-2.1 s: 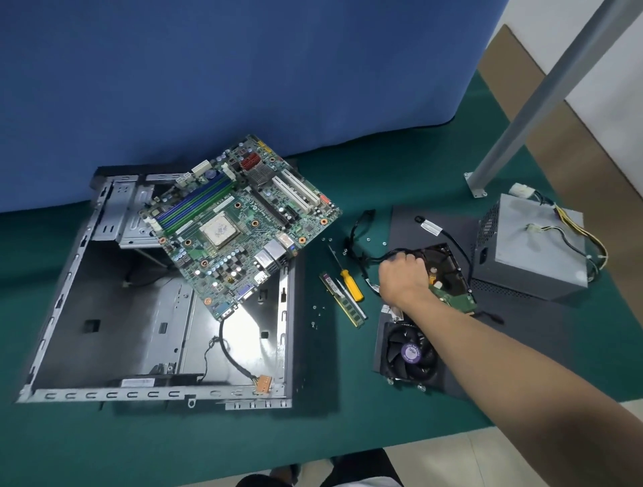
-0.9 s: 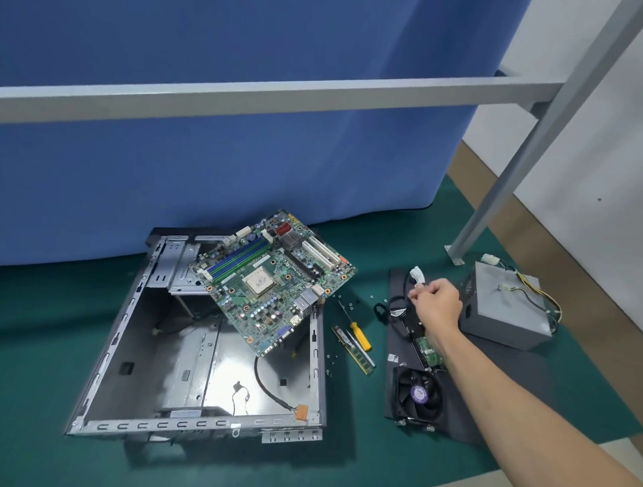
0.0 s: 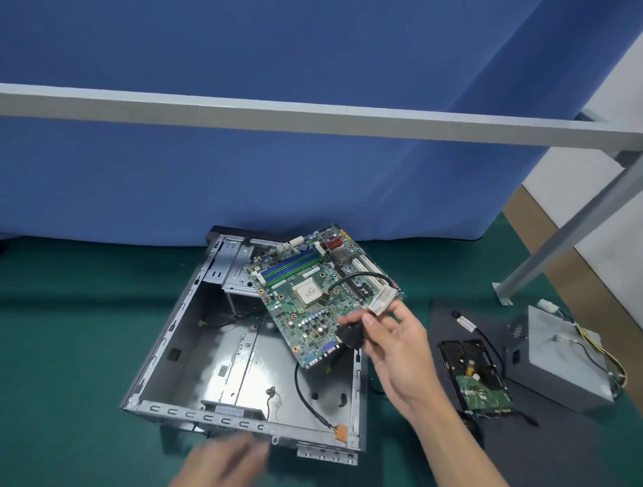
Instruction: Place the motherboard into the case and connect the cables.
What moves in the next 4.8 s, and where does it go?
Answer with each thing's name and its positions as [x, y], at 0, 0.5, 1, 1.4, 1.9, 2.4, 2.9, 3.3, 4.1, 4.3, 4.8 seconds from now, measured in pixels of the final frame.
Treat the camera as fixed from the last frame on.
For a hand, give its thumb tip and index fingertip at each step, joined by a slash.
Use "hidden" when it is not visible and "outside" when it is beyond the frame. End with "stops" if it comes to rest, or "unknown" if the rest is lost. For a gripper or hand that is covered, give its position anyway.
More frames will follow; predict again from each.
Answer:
green motherboard: [321, 291] [321, 291] [321, 291] [323, 290] [314, 278] [318, 278] [323, 280] stops
black port cable with white tag: hidden [348, 309] [364, 314] [356, 271] [334, 291] [346, 292] [332, 300] [331, 314] [333, 306] [333, 305] [329, 310]

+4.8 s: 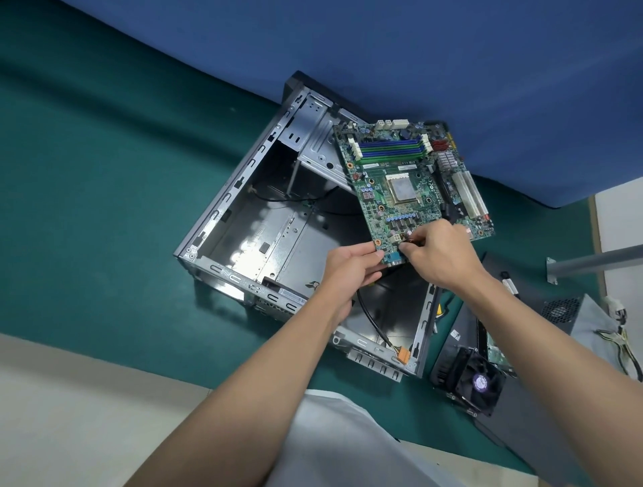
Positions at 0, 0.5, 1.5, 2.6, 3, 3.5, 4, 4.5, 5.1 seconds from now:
right hand: [401, 239]/[414, 258] [398, 240]/[411, 258] [400, 241]/[405, 259] [411, 231]/[409, 261] [408, 232]/[403, 256] [407, 232]/[405, 257] [404, 233]/[405, 255] [401, 238]/[402, 254] [416, 245]/[407, 256]

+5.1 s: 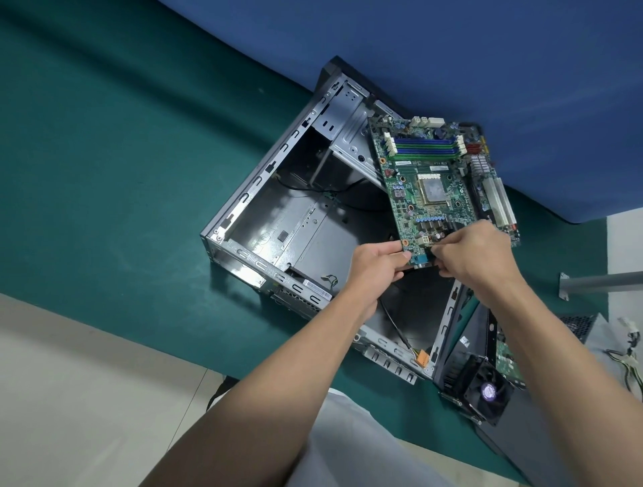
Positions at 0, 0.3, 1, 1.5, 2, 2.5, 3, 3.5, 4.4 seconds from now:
green motherboard: [442, 189] [441, 188] [444, 191] [451, 194] [458, 197] [478, 202] [579, 214] [557, 202] [367, 251]
black port cable with white tag: [444, 236] [441, 237] [374, 256] [329, 268] stops
black cable with orange connector: [398, 328] [398, 328] [398, 328] [398, 328] [398, 328] [390, 318] [361, 228] [327, 151] [342, 191]
left hand: [407, 254]/[403, 245] [408, 257]/[404, 248] [406, 263]/[411, 253] [404, 261]/[398, 248] [397, 256]/[391, 250] [386, 297]/[370, 272] [349, 239]/[346, 215] [289, 152]/[306, 134] [318, 189]/[344, 178]
right hand: [443, 248]/[433, 258] [441, 244]/[436, 254] [436, 246]/[436, 253] [467, 288]/[463, 244] [467, 252]/[445, 231] [476, 243]/[460, 231] [586, 232]/[579, 175] [633, 151]/[603, 112] [336, 282]/[332, 254]

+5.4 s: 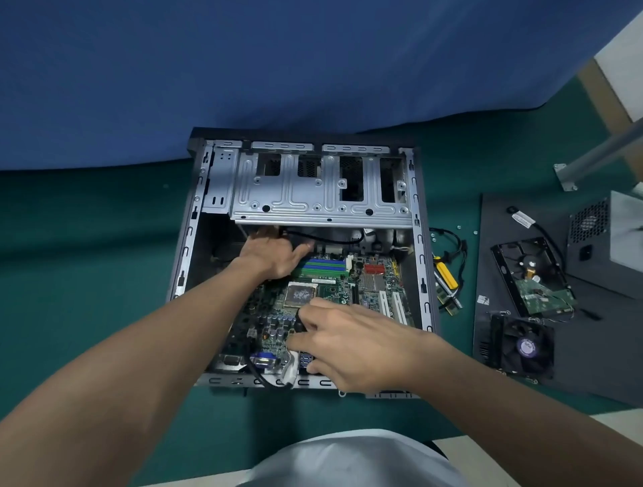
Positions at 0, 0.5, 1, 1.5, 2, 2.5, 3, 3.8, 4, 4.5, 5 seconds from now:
green motherboard: [327, 306] [322, 286] [324, 281] [315, 282] [314, 290] [310, 287] [313, 284] [301, 289] [303, 291] [315, 288] [317, 287]
black cable with orange connector: [306, 237] [306, 249] [305, 261] [305, 275] stops
black cable with yellow connector: hidden hidden hidden hidden [353, 245] [344, 248] [348, 251] [345, 256] [321, 278] [351, 289] [351, 289]
left hand: [313, 243]/[279, 272] [309, 255]/[284, 247] [298, 264]/[302, 258] [279, 315]/[297, 287] [287, 292]/[295, 283] [283, 281]/[282, 266] [319, 328]/[312, 305] [288, 328]/[281, 314] [293, 324]/[288, 317] [307, 302]/[306, 299] [303, 303]/[302, 304]
right hand: [304, 354]/[296, 343] [291, 343]/[283, 321] [296, 321]/[287, 300] [296, 331]/[303, 306] [362, 254]/[360, 262] [349, 232]/[357, 250] [352, 264]/[354, 261] [365, 247]/[358, 254] [343, 256]/[331, 244] [328, 338]/[339, 339] [321, 349]/[325, 353]

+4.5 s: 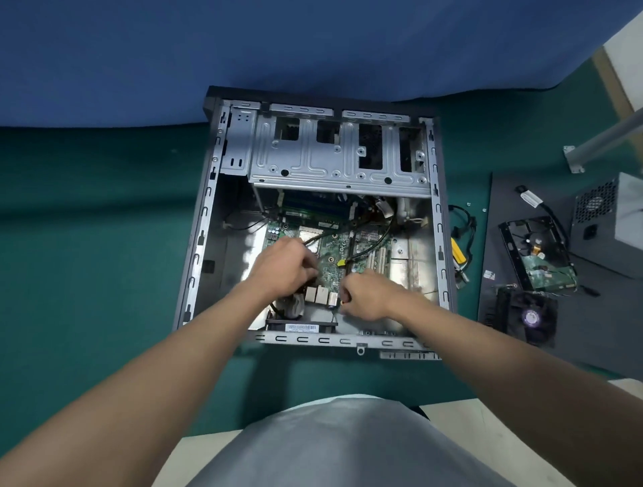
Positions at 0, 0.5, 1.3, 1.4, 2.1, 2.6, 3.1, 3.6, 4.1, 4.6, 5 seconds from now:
green motherboard: [330, 256] [332, 255] [332, 251] [333, 251] [332, 252] [336, 256] [337, 256] [339, 257] [347, 257] [348, 258] [347, 265]
black port cable with white tag: [289, 306] [289, 306] [289, 306] [289, 306] [289, 306] [325, 299] [325, 301] [317, 297] [321, 294] [303, 311] [303, 311]
left hand: [322, 269]/[320, 267] [318, 269]/[317, 271] [317, 299]/[308, 288] [316, 293]/[308, 285] [331, 285]/[328, 285] [329, 308]/[311, 311] [332, 316]/[317, 314] [310, 301]/[299, 302] [323, 299]/[312, 293] [299, 293]/[289, 288] [316, 283]/[303, 282]
right hand: [341, 305]/[352, 306] [334, 316]/[337, 320] [338, 315]/[347, 319] [337, 313]/[347, 307] [337, 308]/[334, 290] [346, 301]/[348, 301] [342, 306]/[336, 294] [338, 310]/[330, 292] [335, 300]/[341, 301] [337, 314]/[348, 310] [350, 312]/[355, 319]

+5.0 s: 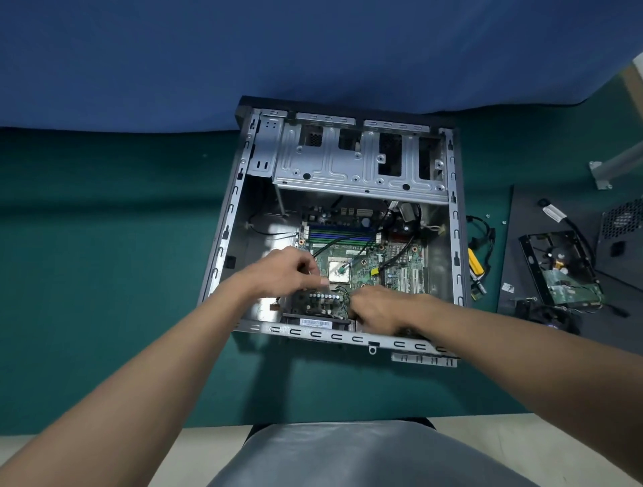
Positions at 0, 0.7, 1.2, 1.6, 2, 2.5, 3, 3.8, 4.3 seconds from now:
green motherboard: [362, 269] [353, 276] [353, 272] [351, 274] [353, 275] [351, 277] [350, 288] [354, 280] [359, 282]
left hand: [331, 283]/[318, 282] [291, 245]/[295, 226] [298, 238]/[300, 222] [296, 239]/[309, 204] [296, 254]/[298, 242] [301, 261]/[305, 250] [330, 290]/[304, 306] [344, 354]/[320, 311] [341, 289]/[332, 285]
right hand: [363, 316]/[367, 323] [318, 224]/[337, 237] [322, 218]/[333, 215] [317, 236]/[328, 227] [339, 226]/[345, 227] [323, 231]/[330, 225] [308, 253]/[323, 227] [347, 250]/[364, 230] [365, 258]/[369, 243]

